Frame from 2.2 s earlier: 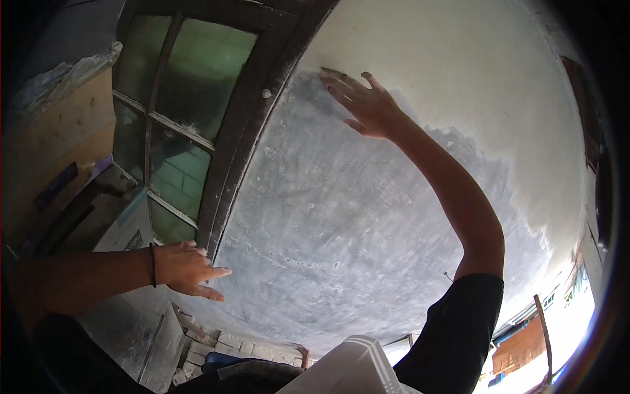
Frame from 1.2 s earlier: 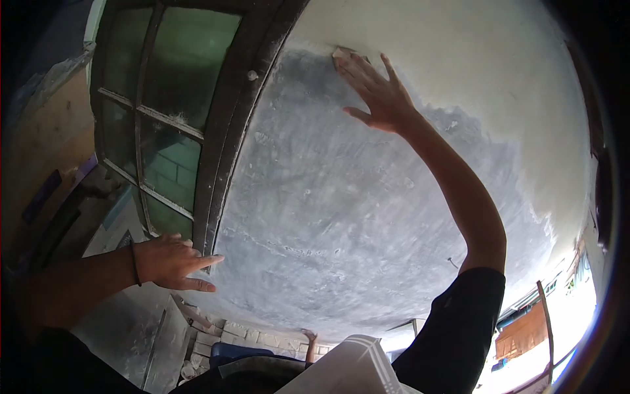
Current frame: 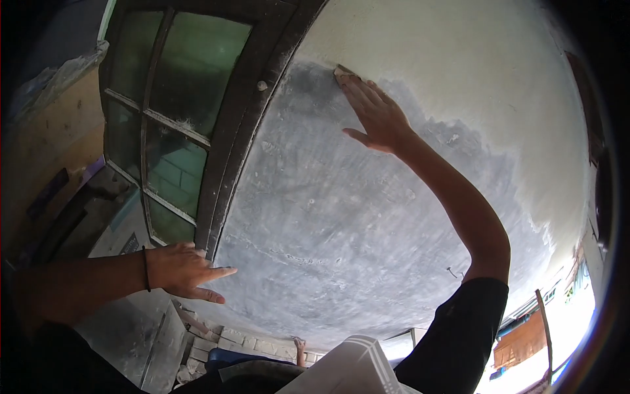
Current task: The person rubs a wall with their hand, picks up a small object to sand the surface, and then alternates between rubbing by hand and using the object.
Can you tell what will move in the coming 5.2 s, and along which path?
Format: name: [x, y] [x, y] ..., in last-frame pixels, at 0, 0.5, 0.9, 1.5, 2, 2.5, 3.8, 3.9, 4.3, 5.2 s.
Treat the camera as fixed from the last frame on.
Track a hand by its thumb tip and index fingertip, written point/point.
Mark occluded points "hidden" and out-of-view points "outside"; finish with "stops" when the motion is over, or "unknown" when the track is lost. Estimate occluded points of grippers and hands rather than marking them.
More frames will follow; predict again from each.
folded piece of brown sandpaper: [344, 73] [292, 40] [312, 57] [314, 58] [301, 62] [294, 56] [224, 295] [213, 307] [219, 305] [220, 301]
left hand: [220, 304]/[229, 268] [221, 307]/[229, 272] [223, 309]/[230, 271] [224, 312]/[232, 274] [223, 316]/[234, 278] [224, 316]/[229, 280] [217, 292]/[238, 262] [207, 302]/[228, 274] [214, 316]/[225, 295] [213, 307]/[218, 295]
right hand: [343, 128]/[343, 82] [287, 91]/[288, 44] [310, 111]/[311, 64] [301, 111]/[308, 64] [283, 111]/[298, 67] [273, 106]/[293, 60] [226, 306]/[218, 285] [222, 320]/[210, 301] [229, 318]/[215, 305] [233, 316]/[224, 296]

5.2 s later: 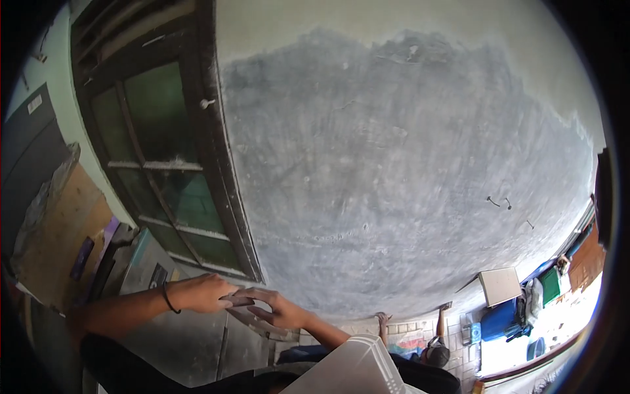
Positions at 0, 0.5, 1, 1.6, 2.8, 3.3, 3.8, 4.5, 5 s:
left hand: [232, 306]/[237, 295] [232, 311]/[242, 307] [234, 297]/[244, 289] [234, 304]/[244, 295] stops
right hand: [251, 310]/[237, 293] [272, 315]/[265, 298] [270, 322]/[261, 308] [277, 320]/[268, 310] stops

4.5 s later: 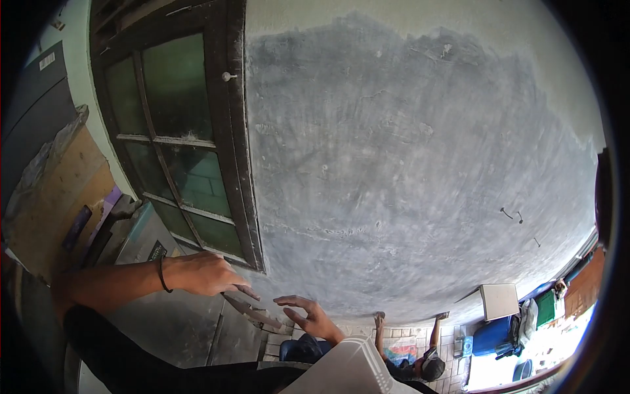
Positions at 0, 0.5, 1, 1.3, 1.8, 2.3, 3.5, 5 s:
folded piece of brown sandpaper: [248, 292] [249, 292] [250, 292] [250, 291] [251, 291] [250, 290] [245, 289] [348, 242]
left hand: [235, 293]/[248, 286] [237, 294]/[251, 287] [236, 294]/[249, 288] [238, 292]/[249, 287] [237, 292]/[249, 285] [236, 291]/[248, 284] [234, 292]/[248, 286] [225, 314]/[234, 298]
right hand: [285, 311]/[278, 301] [282, 311]/[273, 301] [294, 297]/[288, 287] [347, 278]/[339, 266] [388, 344]/[372, 327] [399, 350]/[385, 341] [344, 301]/[342, 293] [345, 252]/[350, 251]

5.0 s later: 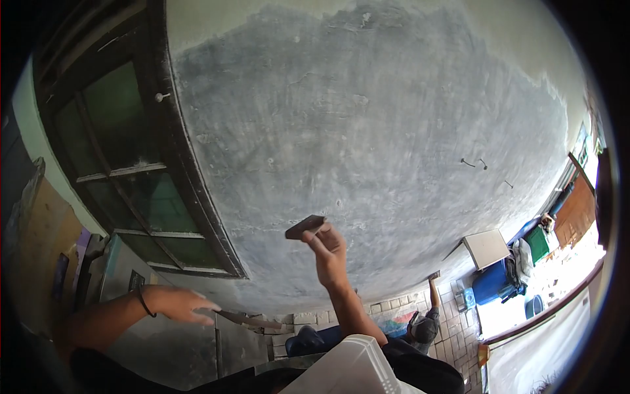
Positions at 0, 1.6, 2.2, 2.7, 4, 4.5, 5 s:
folded piece of brown sandpaper: [305, 227] [327, 226] [325, 229] [323, 223] [314, 232] [319, 226] [323, 40]
left hand: [210, 324]/[216, 307] [196, 314]/[205, 295] [201, 315]/[205, 295] [206, 310]/[208, 288] unknown
right hand: [304, 237]/[309, 235] [326, 232]/[325, 230] [324, 235]/[325, 234] [324, 228]/[327, 227] [317, 235]/[319, 233] [320, 227]/[324, 226] [314, 48]/[326, 46]

